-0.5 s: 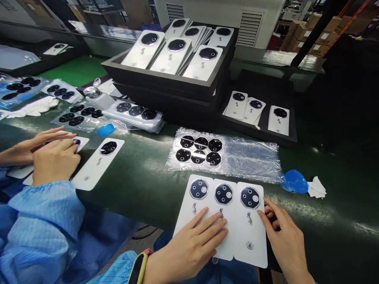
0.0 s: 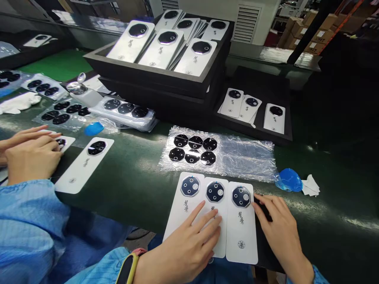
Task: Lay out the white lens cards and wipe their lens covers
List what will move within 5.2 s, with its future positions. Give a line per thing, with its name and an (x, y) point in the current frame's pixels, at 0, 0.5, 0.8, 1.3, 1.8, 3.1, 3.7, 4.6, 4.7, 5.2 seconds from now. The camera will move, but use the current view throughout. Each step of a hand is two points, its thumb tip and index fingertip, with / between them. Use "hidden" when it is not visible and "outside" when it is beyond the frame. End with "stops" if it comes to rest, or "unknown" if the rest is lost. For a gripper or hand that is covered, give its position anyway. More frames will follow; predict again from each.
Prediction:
blue protective film: (241, 196) (240, 195) (240, 195) (240, 195) (239, 195) (296, 177) (292, 178) (306, 212) (306, 212) (308, 215)
left hand: (215, 246)/(223, 232) (253, 276)/(269, 248) (252, 249)/(268, 244) (252, 252)/(268, 246) (251, 249)/(267, 244) (254, 262)/(268, 246) (253, 262)/(267, 247) (252, 265)/(267, 247) stops
right hand: (254, 201)/(249, 195) (244, 180)/(241, 190) (246, 180)/(242, 189) (245, 178)/(242, 186) (245, 180)/(240, 188) (301, 172)/(304, 182) (304, 172)/(305, 173) (303, 162)/(304, 161) (310, 167)/(312, 165) (301, 210)/(306, 215)

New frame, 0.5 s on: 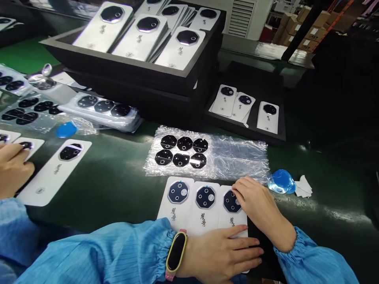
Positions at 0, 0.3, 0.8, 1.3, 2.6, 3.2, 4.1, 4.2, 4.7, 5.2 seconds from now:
blue protective film: (232, 201) (232, 201) (232, 201) (230, 200) (289, 181) (285, 183) (299, 222) (299, 222) (301, 223) (279, 178)
left hand: outside/(260, 258) (242, 261)/(260, 253) (242, 264)/(260, 255) (242, 261)/(259, 253) (244, 275)/(259, 256) (243, 276)/(259, 257) (242, 279)/(258, 257) stops
right hand: (235, 185)/(233, 196) (238, 185)/(233, 195) (237, 183)/(234, 191) (237, 185)/(231, 193) (294, 176)/(297, 186) (297, 176)/(298, 177) (297, 168)/(298, 166) (304, 173)/(305, 170) (294, 217)/(298, 220) (282, 173)/(285, 178)

